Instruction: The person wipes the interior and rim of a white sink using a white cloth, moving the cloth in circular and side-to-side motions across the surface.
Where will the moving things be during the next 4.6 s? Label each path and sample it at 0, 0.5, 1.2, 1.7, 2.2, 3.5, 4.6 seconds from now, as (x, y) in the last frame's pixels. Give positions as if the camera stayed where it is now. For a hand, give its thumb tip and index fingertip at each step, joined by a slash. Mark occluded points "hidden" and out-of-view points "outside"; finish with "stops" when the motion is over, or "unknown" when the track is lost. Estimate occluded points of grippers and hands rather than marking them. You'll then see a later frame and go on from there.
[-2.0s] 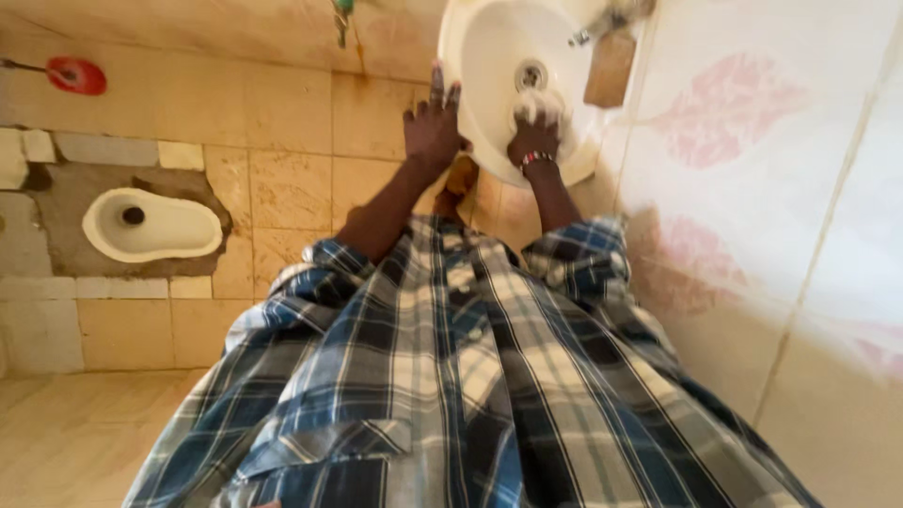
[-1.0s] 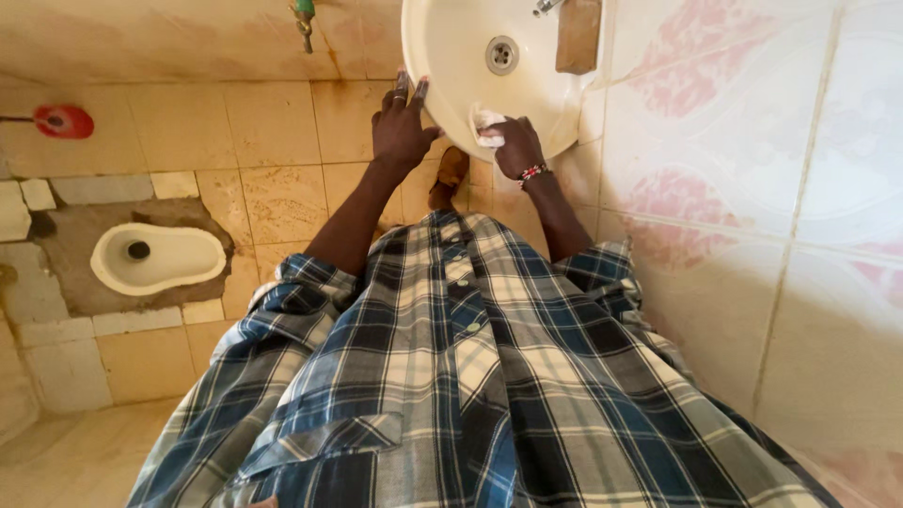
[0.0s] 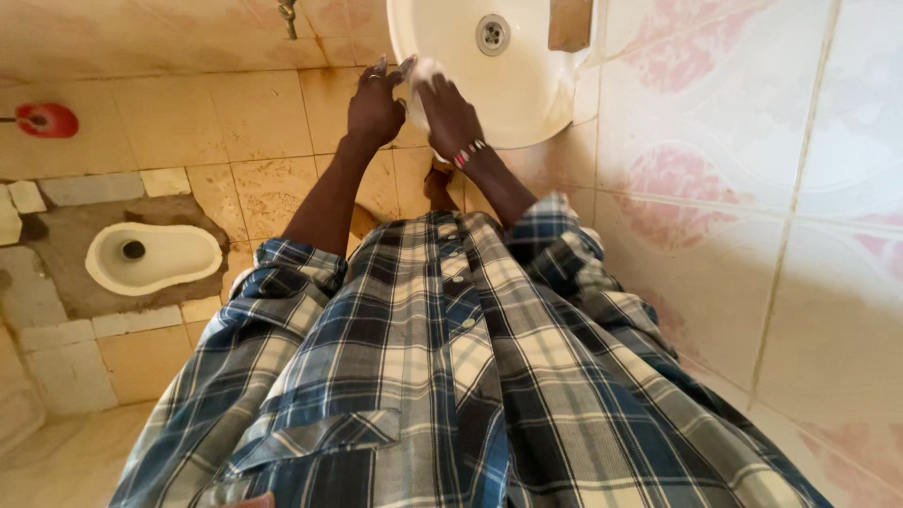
white cloth: (423, 73) (413, 79) (479, 142) (535, 135) (539, 113) (521, 116) (533, 114)
left hand: (400, 105)/(402, 68) (395, 100)/(403, 75) (404, 103)/(413, 55) (405, 105)/(404, 51) (427, 135)/(426, 95) (428, 127)/(433, 97) (422, 124)/(434, 98)
right hand: (439, 116)/(427, 76) (425, 113)/(415, 78) (496, 155)/(500, 121) (537, 151)/(541, 130) (540, 126)/(541, 114) (512, 129)/(520, 126) (516, 131)/(525, 124)

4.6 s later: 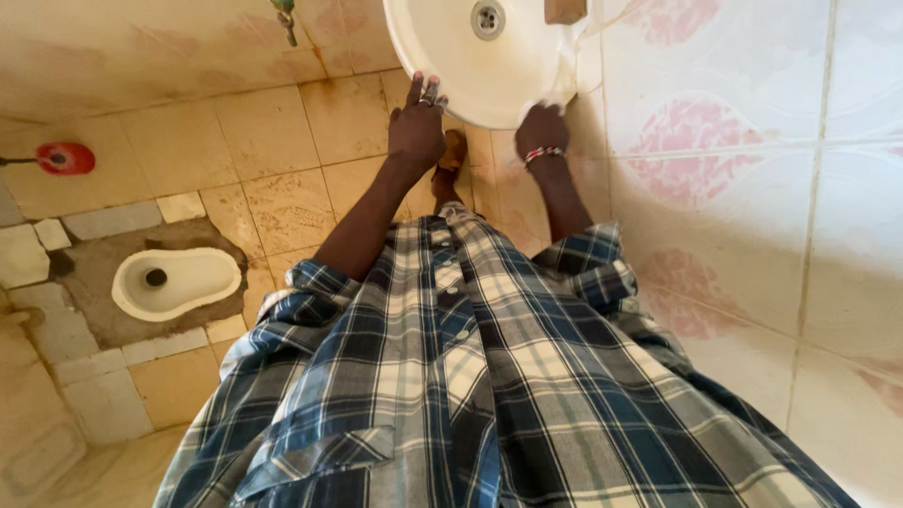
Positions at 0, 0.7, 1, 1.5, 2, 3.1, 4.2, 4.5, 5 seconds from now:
white cloth: (545, 103) (508, 107) (430, 109) (367, 29) (392, 83) (426, 89) (403, 67) (405, 53) (424, 80)
left hand: (432, 126)/(442, 98) (434, 122)/(442, 109) (363, 111)/(353, 85) (364, 114)/(349, 106) (350, 104)/(351, 113) (361, 98)/(361, 101) (384, 107)/(350, 61) (388, 98)/(360, 61) (405, 79)/(396, 53)
right hand: (529, 122)/(537, 114) (502, 131)/(506, 102) (448, 123)/(427, 98) (374, 72)/(364, 34) (393, 110)/(385, 97) (429, 101)/(419, 72) (422, 93)/(401, 55) (425, 69)/(408, 35) (429, 52)/(421, 24)

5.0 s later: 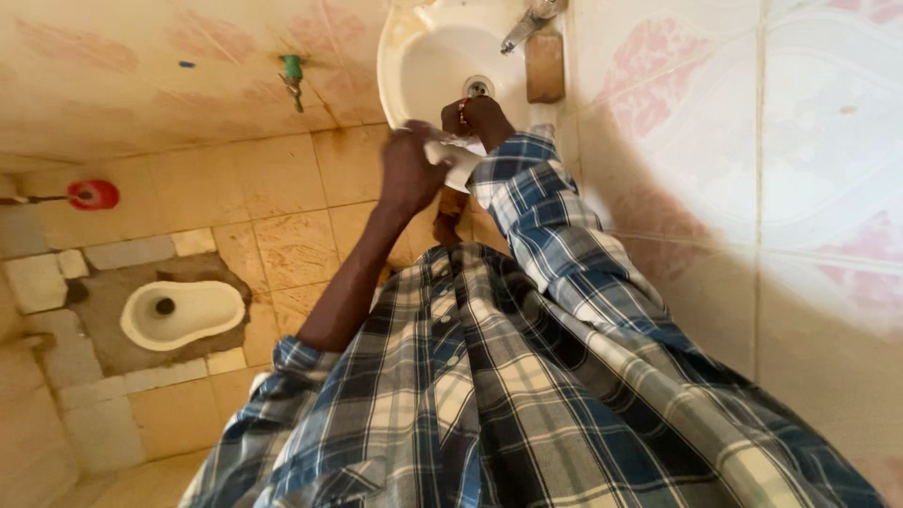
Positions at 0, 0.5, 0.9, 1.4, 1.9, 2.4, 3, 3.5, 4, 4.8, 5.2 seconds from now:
white cloth: (459, 145) (459, 117) (458, 109) (451, 113) (452, 138) (472, 138) (458, 129) (439, 137) (476, 170) (514, 165) (500, 152)
left hand: (455, 161)/(448, 137) (550, 127)/(579, 111) (531, 234)/(540, 189) (431, 144)/(412, 100) (427, 164)/(404, 111) (425, 164)/(405, 116) (419, 168)/(405, 138) (424, 159)/(408, 120) (429, 163)/(413, 120) (420, 162)/(428, 133) (449, 173)/(449, 139)
right hand: (466, 122)/(460, 96) (469, 108)/(464, 85) (476, 77)/(477, 54) (465, 146)/(457, 121) (465, 155)/(454, 125) (473, 158)/(456, 141) (467, 144)/(454, 120) (436, 147)/(431, 136) (483, 173)/(472, 158) (522, 186)/(512, 174) (495, 172)/(497, 163)

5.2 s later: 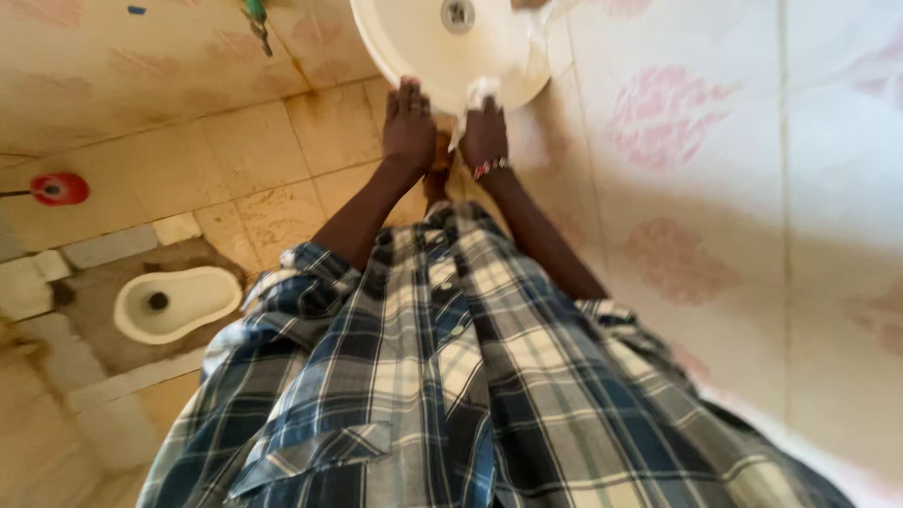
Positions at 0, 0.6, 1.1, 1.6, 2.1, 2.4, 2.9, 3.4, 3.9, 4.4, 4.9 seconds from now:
white cloth: (478, 96) (523, 55) (518, 52) (514, 66) (506, 89) (510, 59) (505, 61) (518, 72) (439, 95) (366, 71) (366, 25)
left hand: (428, 128)/(421, 91) (427, 138)/(419, 99) (425, 134)/(419, 98) (422, 144)/(419, 105) (420, 159)/(417, 114) (419, 157)/(416, 105) (418, 160)/(416, 105) (427, 147)/(419, 100) (369, 113)/(366, 104) (349, 83)/(359, 91) (339, 65)/(357, 75)
right hand: (477, 120)/(477, 109) (505, 90)/(508, 80) (512, 85)/(504, 66) (504, 100)/(502, 87) (503, 115)/(500, 92) (500, 85)/(496, 61) (502, 89)/(498, 65) (499, 104)/(495, 82) (463, 137)/(434, 109) (404, 114)/(370, 79) (389, 81)/(363, 32)

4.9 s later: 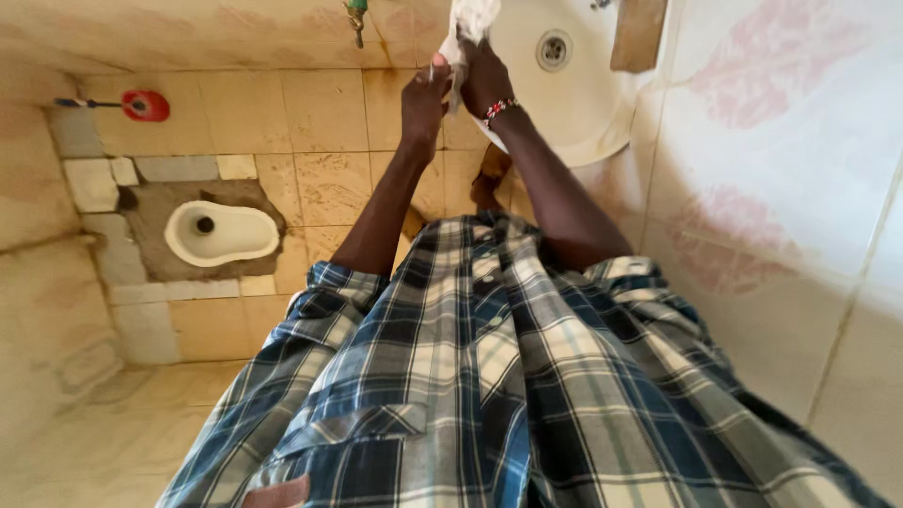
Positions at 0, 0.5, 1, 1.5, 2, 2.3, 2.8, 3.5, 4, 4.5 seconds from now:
white cloth: (470, 23) (463, 52) (466, 76) (483, 112) (471, 20) (463, 71) (462, 46) outside outside outside
left hand: (440, 63)/(451, 73) (458, 65)/(445, 46) (447, 70)/(436, 48) (463, 78)/(450, 47) (453, 79)/(444, 47) (454, 88)/(428, 60) (472, 106)/(468, 85) (479, 119)/(474, 81) (473, 124)/(470, 81) (475, 130)/(477, 83)
right hand: (477, 82)/(466, 28) (473, 109)/(457, 75) (465, 113)/(461, 82) (491, 125)/(475, 88) (460, 71)/(458, 52) (471, 115)/(459, 87) (477, 84)/(458, 53) (484, 37)/(475, 9) (475, 18)/outside (473, 28)/(468, 18)

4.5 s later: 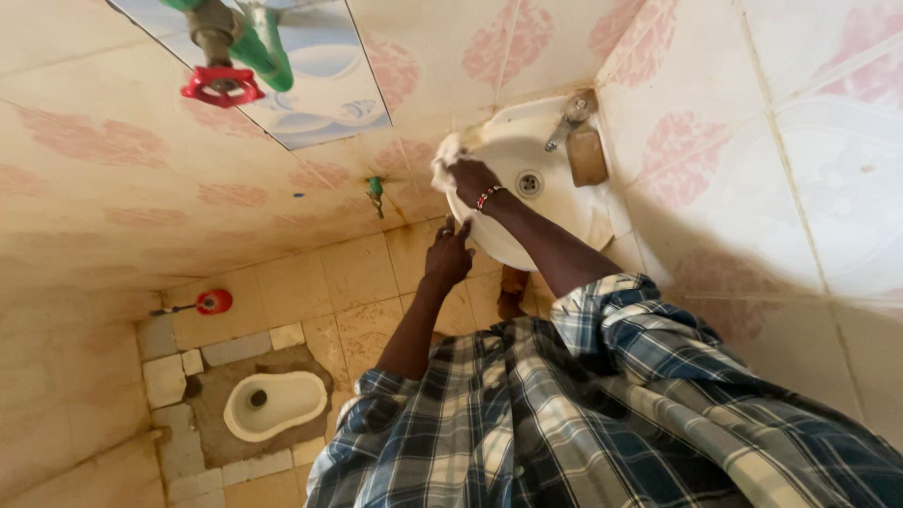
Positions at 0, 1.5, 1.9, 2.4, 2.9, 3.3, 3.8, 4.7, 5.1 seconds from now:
white cloth: (446, 161) (479, 206) (476, 217) (479, 215) (488, 231) (492, 223) (485, 218) (506, 226) (527, 214)
left hand: (473, 254)/(468, 218) (466, 247)/(435, 213) (472, 251)/(434, 211) (474, 248)/(439, 209) (476, 251)/(455, 216) (481, 257)/(466, 226) (477, 254)/(467, 230) (472, 252)/(469, 245) (480, 258)/(465, 230)
right hand: (459, 180)/(453, 174) (490, 243)/(480, 220) (506, 252)/(492, 233) (494, 242)/(482, 222) (504, 248)/(493, 240) (498, 241)/(491, 229) (502, 238)/(489, 226) (511, 234)/(512, 231) (529, 237)/(531, 236)

